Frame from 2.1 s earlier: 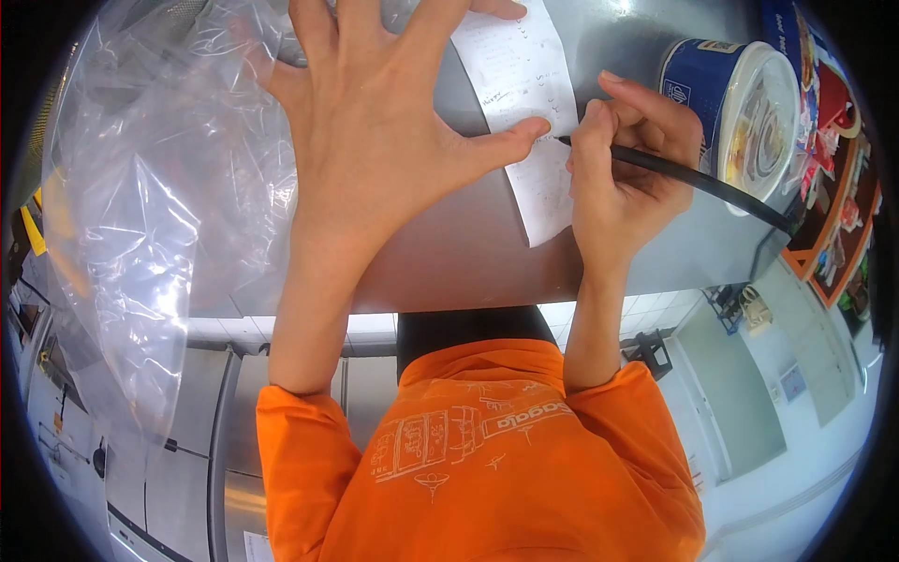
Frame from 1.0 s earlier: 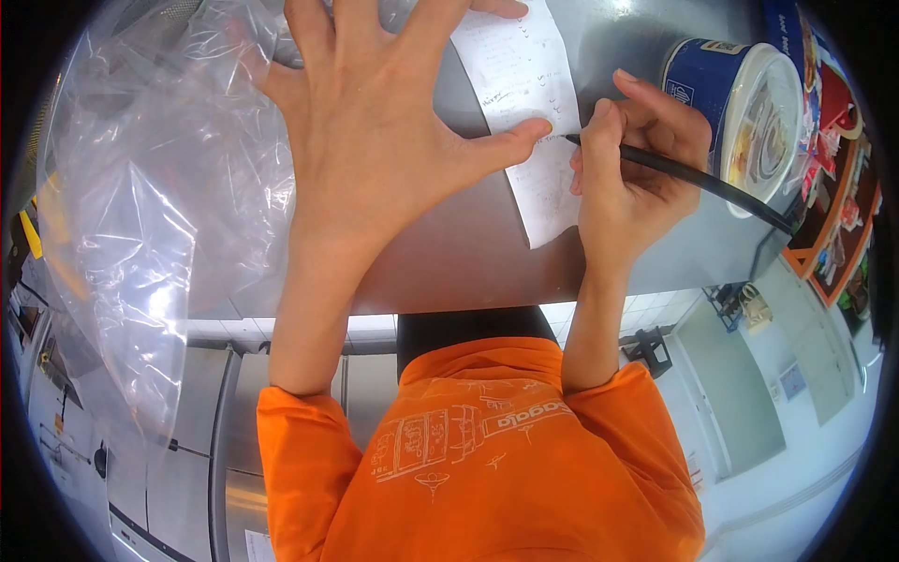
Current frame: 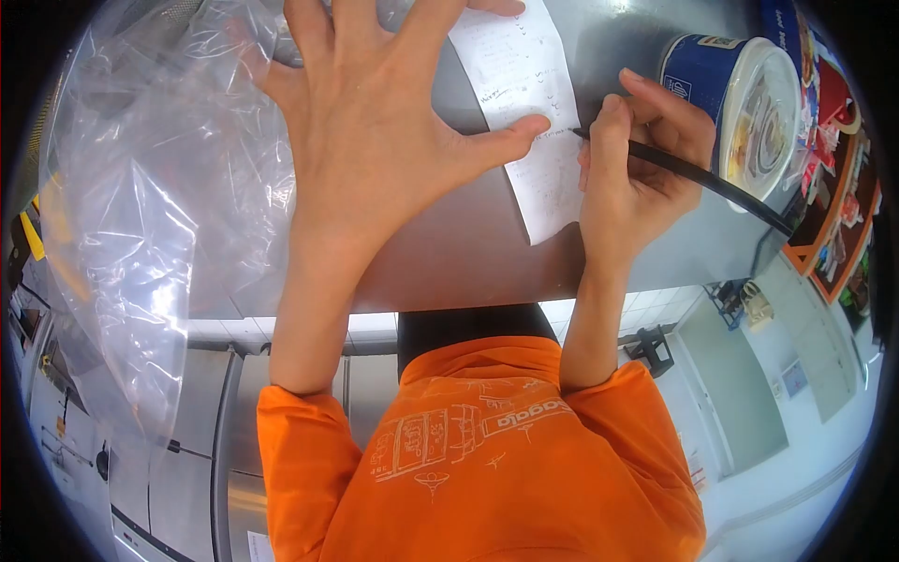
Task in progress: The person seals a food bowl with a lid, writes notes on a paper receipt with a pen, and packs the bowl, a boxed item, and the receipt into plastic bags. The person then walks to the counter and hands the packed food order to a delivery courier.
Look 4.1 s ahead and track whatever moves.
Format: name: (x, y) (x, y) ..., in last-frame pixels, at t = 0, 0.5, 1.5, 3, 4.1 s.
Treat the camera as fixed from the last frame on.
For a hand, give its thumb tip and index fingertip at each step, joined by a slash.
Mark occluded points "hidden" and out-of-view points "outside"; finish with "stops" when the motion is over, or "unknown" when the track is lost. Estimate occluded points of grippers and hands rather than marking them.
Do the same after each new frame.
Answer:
black pen: (688, 170) (664, 186) (660, 181) (670, 183) (667, 179)
left hand: (496, 111)/(468, 18) (483, 109)/(462, 21) (479, 100)/(453, 15) (489, 113)/(465, 21) (485, 109)/(465, 20)
right hand: (596, 105)/(625, 82) (559, 125)/(579, 103) (554, 127)/(571, 104) (568, 122)/(581, 102) (567, 121)/(583, 101)

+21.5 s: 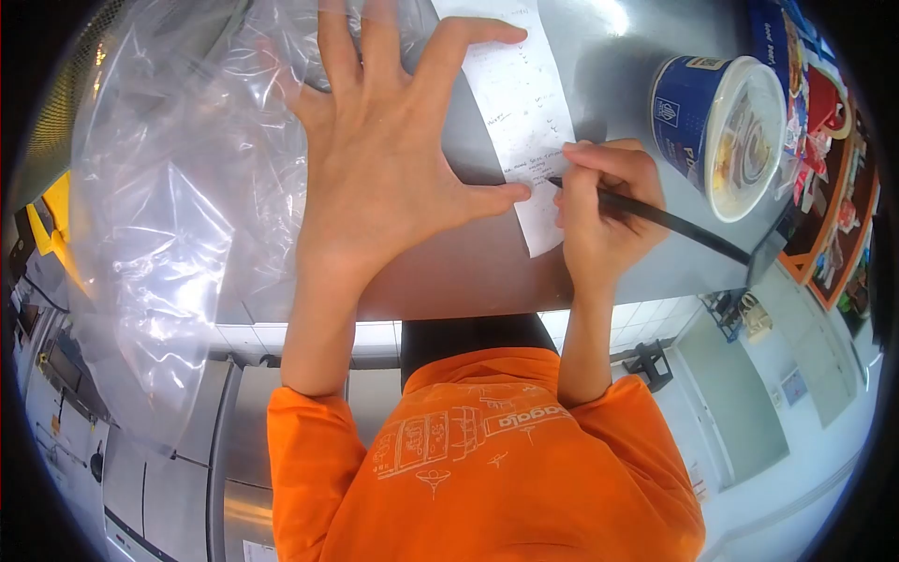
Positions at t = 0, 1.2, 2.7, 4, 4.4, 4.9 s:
black pen: (655, 215) (715, 228) stops
clear plastic bag: (185, 211) (132, 457) (425, 384) (790, 228) (790, 228) hidden
blue printed food box: (777, 56) (777, 56) (783, 66) (772, 83) (802, 91) (740, 554)
blue food bowl with clear lid: (722, 132) (754, 147) (741, 196) stops
right hand: (574, 165)/(573, 156) (762, 208)/(820, 122) (766, 75)/(818, 81) (782, 118)/(800, 108) (818, 135)/(822, 105) unknown

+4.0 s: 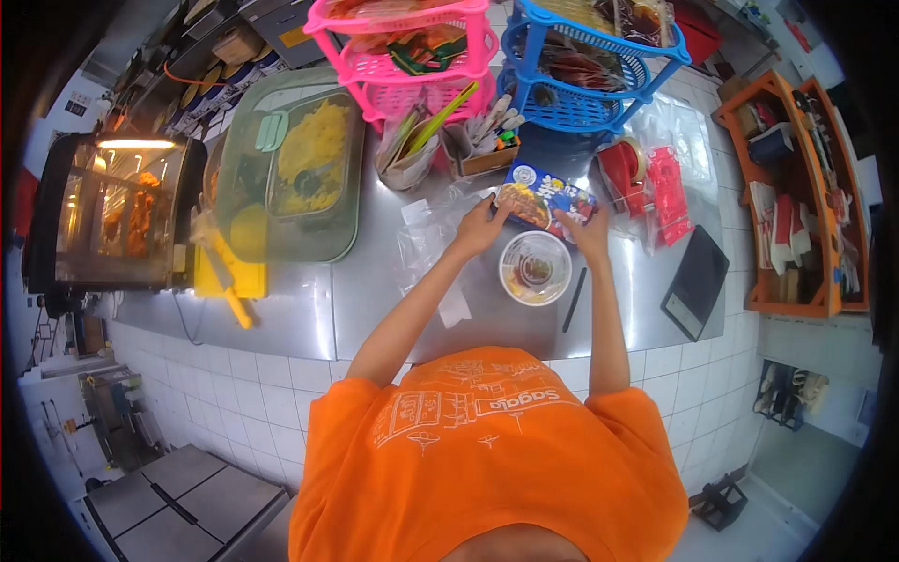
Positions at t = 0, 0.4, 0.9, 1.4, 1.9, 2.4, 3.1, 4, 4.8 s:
clear plastic bag: (433, 256) (433, 256) (359, 257) (331, 345) (267, 362) (343, 326) (369, 318) (391, 305) (319, 346)
blue printed food box: (545, 201) (539, 194) (410, 298) (325, 350) (322, 307) (303, 320) (327, 315) (344, 308) (309, 335)
left hand: (508, 204)/(491, 198) (496, 206)/(493, 202) (320, 264)/(314, 236) (249, 360)/(239, 343) (329, 437)/(344, 412) (272, 323)/(269, 296) (379, 345)/(388, 328) (405, 321)/(393, 287) (223, 363)/(221, 319)
right hand: (555, 213)/(593, 191) (561, 203)/(585, 177) (456, 274)/(458, 216) (351, 323)/(350, 296) (347, 292)/(365, 246) (340, 301)/(357, 250) (350, 306)/(369, 263) (402, 355)/(399, 336) (501, 282)/(513, 226)

